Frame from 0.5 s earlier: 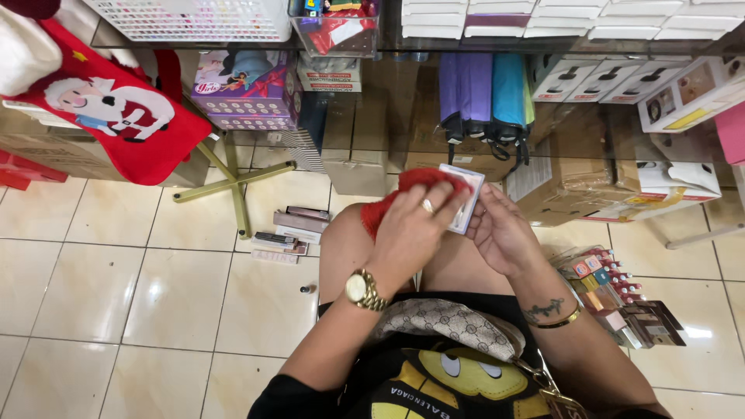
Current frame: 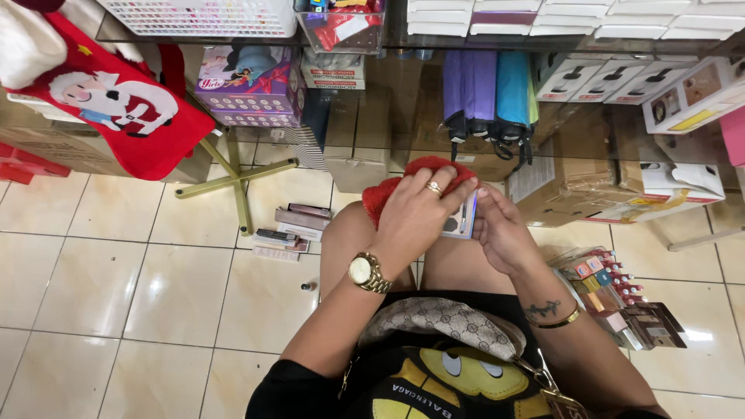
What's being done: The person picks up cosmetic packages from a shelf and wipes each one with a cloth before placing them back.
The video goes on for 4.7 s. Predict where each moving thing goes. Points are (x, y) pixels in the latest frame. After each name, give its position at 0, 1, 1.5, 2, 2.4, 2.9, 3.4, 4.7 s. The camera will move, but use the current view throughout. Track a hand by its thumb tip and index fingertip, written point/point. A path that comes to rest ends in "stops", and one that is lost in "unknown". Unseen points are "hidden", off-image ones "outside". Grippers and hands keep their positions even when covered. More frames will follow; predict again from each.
small three-shade makeup palette: (460, 213) (473, 203) (477, 200) (471, 191) (471, 185) (471, 187) (472, 182) (416, 149)
red wiping cloth: (402, 189) (432, 218) (439, 231) (433, 199) (402, 198) (416, 208) (414, 198) (402, 195)
left hand: (455, 200)/(470, 185) (440, 191)/(462, 170) (449, 242)/(482, 231) (426, 183)/(449, 159) (447, 205)/(461, 180) (472, 229)/(490, 205) (477, 221)/(490, 192) (395, 172)/(390, 145)
right hand: (482, 191)/(469, 186) (484, 189)/(471, 187) (485, 188)/(467, 181) (489, 186)/(486, 182) (474, 200)/(482, 160) (511, 176)/(494, 163) (509, 175)/(492, 165) (434, 161)/(436, 118)

